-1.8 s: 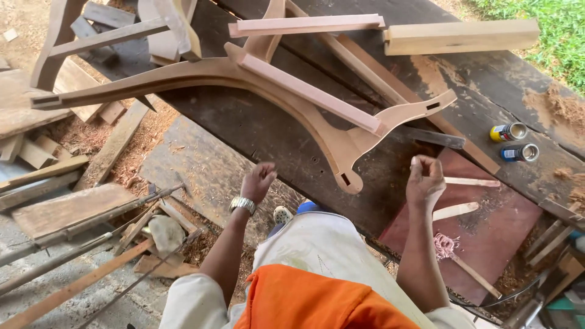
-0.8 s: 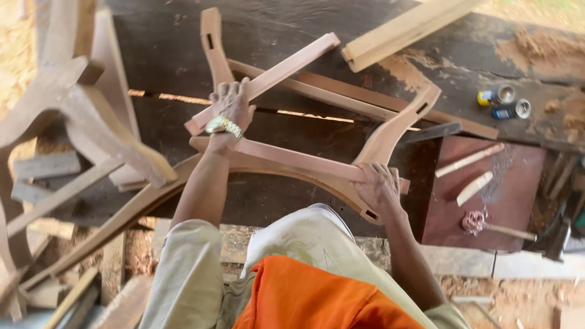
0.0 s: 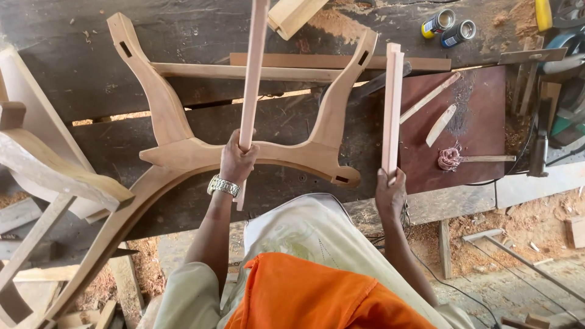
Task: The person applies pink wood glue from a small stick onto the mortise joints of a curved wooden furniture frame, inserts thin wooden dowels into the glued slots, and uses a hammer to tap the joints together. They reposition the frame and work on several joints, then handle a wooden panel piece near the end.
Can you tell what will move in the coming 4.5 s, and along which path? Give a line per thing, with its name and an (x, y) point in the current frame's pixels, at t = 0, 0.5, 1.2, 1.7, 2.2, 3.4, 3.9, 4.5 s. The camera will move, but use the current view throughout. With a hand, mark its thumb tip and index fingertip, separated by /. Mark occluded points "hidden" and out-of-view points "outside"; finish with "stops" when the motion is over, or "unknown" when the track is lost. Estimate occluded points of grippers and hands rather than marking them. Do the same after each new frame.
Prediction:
long pale wooden rail with tenon ends: (253, 78) (230, 55) (361, 77) (361, 70) (362, 74) (361, 85) (360, 89) (229, 61)
pinkish wooden rail with tenon ends: (392, 111) (374, 158) (364, 163) stops
claw hammer: (373, 86) (373, 86) (373, 86) (354, 74) (359, 66) (404, 64) (408, 67) (427, 65)
long reddish-brown wooden slat: (340, 62) (340, 62) (340, 62) (340, 62) (351, 51) (402, 40) (409, 42) (417, 36)
left hand: (255, 143)/(249, 133) (247, 115)/(229, 109) (350, 116)/(328, 97) (351, 107)/(335, 89) (351, 108)/(334, 92) (348, 116)/(332, 96) (346, 118)/(330, 96) (266, 89)/(255, 73)
right hand: (383, 171)/(392, 173) (376, 205)/(390, 203) (373, 111)/(394, 76) (376, 63)/(367, 53) (380, 52)/(380, 48) (426, 63)/(426, 47) (431, 65)/(433, 52) (442, 89)/(461, 82)

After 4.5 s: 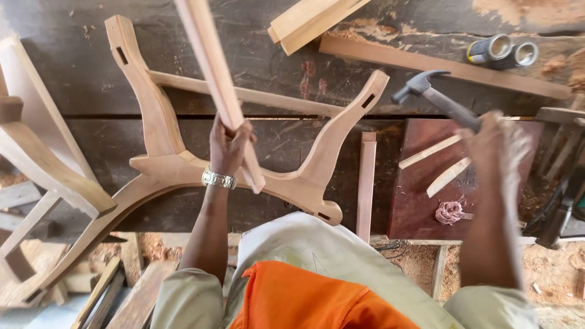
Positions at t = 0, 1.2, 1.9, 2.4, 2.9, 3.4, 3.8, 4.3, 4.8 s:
long pale wooden rail with tenon ends: (219, 82) (240, 114) (239, 113) (239, 113) (239, 113) (239, 113) (249, 105) (254, 113) (252, 109)
claw hammer: (448, 105) (385, 152) stops
flat wooden glue stick: (468, 217) (468, 217) (473, 221) (454, 243) (451, 248) (451, 252) (461, 262) (465, 275) (467, 264)
left hand: (248, 126)/(240, 105) (274, 171)/(274, 163) (371, 238)/(390, 224) (371, 245)/(392, 230) (370, 244)/(392, 233) (376, 254)/(389, 238) (259, 145)/(252, 133) (253, 146)/(241, 128) (254, 146)/(236, 130)
right hand: (461, 136)/(485, 133) (464, 262)/(467, 261) (476, 225)/(477, 221) (455, 246)/(454, 240) (448, 250)/(451, 243) (452, 257)/(448, 249) (457, 263)/(460, 256) (470, 271)/(468, 265) (476, 266)/(465, 252)

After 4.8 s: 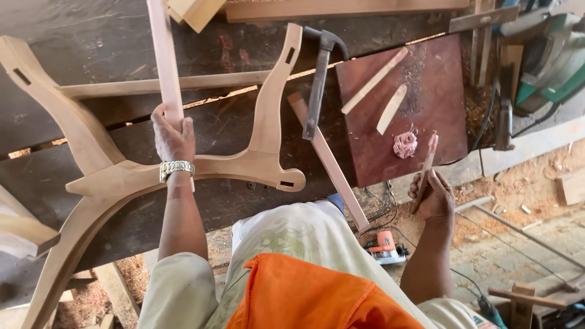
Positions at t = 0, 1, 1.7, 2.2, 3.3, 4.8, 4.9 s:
long pale wooden rail with tenon ends: (168, 73) (162, 81) (160, 92) (163, 92) (162, 90) (160, 91) (157, 92)
flat wooden glue stick: (425, 173) (348, 90) (321, 79) (324, 81) (319, 82) (303, 38) (300, 42)
left hand: (189, 119)/(163, 106) (189, 130)/(163, 117) stops
right hand: (433, 172)/(421, 165) (356, 92)/(352, 90) (326, 80)/(324, 78) (332, 89)/(327, 80) (330, 87)/(323, 78) (309, 29)/(301, 42) (308, 30)/(303, 44)

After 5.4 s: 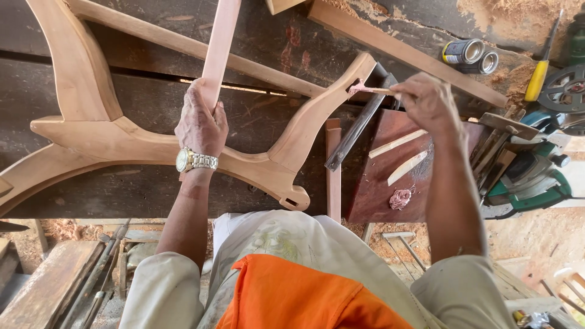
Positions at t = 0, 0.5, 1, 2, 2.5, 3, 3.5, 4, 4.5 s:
long pale wooden rail with tenon ends: (219, 50) (216, 66) (155, 34) (149, 48) (168, 41) (180, 42) (156, 36) (171, 17) (180, 9)
flat wooden glue stick: (388, 91) (382, 113) (370, 105) (367, 110) (374, 114) (380, 113) (384, 110) (392, 99) (372, 123)
left hand: (219, 103)/(200, 80) (216, 91)/(213, 69) (162, 45)/(168, 13) (133, 77)/(188, 51) (152, 73)/(203, 53) (191, 77)/(210, 65) (240, 83)/(231, 49) (266, 70)/(252, 41) (260, 64)/(241, 15)
right hand: (398, 96)/(391, 97) (388, 119)/(384, 111) (375, 112)/(370, 107) (372, 115)/(373, 108) (374, 120)/(372, 111) (382, 118)/(380, 116) (384, 110)/(383, 113) (396, 104)/(394, 98) (376, 131)/(373, 120)

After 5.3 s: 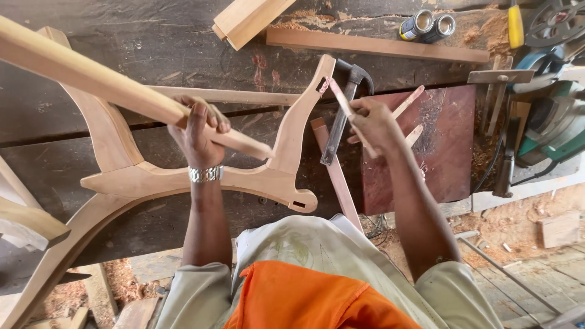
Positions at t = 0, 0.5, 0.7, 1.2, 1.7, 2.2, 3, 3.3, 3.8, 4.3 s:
long pale wooden rail with tenon ends: (142, 99) (112, 126) (109, 126) (106, 128) (101, 128) (121, 78) (142, 71) (147, 70) (146, 74) (140, 79)
flat wooden glue stick: (350, 114) (325, 119) (323, 120) (317, 110) (314, 108) (352, 119) (321, 111) (321, 109) (330, 111) (325, 117)
left hand: (199, 106)/(195, 106) (170, 129)/(165, 129) (170, 132)/(165, 130) (174, 141)/(170, 135) (175, 143)/(171, 139) (177, 97)/(175, 72) (242, 97)/(223, 72) (250, 98)/(234, 74) (251, 100)/(236, 75) (245, 103)/(232, 78)
right hand: (353, 114)/(350, 105) (324, 115)/(324, 110) (322, 114)/(323, 110) (313, 103)/(318, 103) (310, 100)/(312, 101) (354, 109)/(351, 104) (317, 111)/(317, 106) (318, 108)/(317, 103) (331, 105)/(329, 102) (325, 112)/(321, 110)

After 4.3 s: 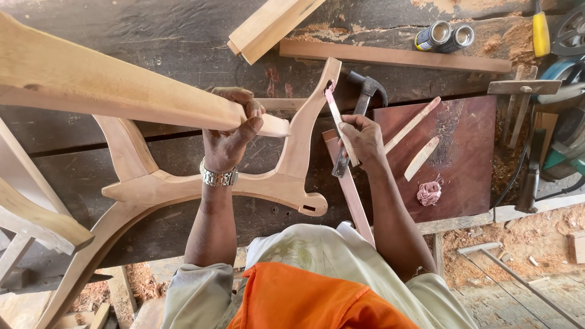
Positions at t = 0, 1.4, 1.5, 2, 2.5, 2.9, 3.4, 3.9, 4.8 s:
long pale wooden rail with tenon ends: (165, 101) (240, 9) (231, 10) (241, 20) (260, 15) (278, 7) (297, 9) (325, 12) (347, 17)
flat wooden glue stick: (342, 128) (357, 103) (361, 100) (367, 89) (363, 97) (357, 111) (354, 114) (353, 117) (349, 121)
left hand: (259, 119)/(247, 96) (309, 41)/(301, 31) (307, 47)/(299, 35) (304, 50)/(299, 40) (315, 47)/(312, 28) (323, 40)/(321, 26) (334, 41)/(332, 24) (346, 44)/(346, 32) (362, 47)/(360, 39)
right hand: (342, 123)/(339, 121) (362, 108)/(362, 100) (366, 102)/(365, 93) (368, 86)/(367, 84) (366, 101)/(362, 95) (358, 116)/(358, 103) (357, 119)/(356, 108) (354, 121)/(353, 111) (351, 125)/(352, 114)

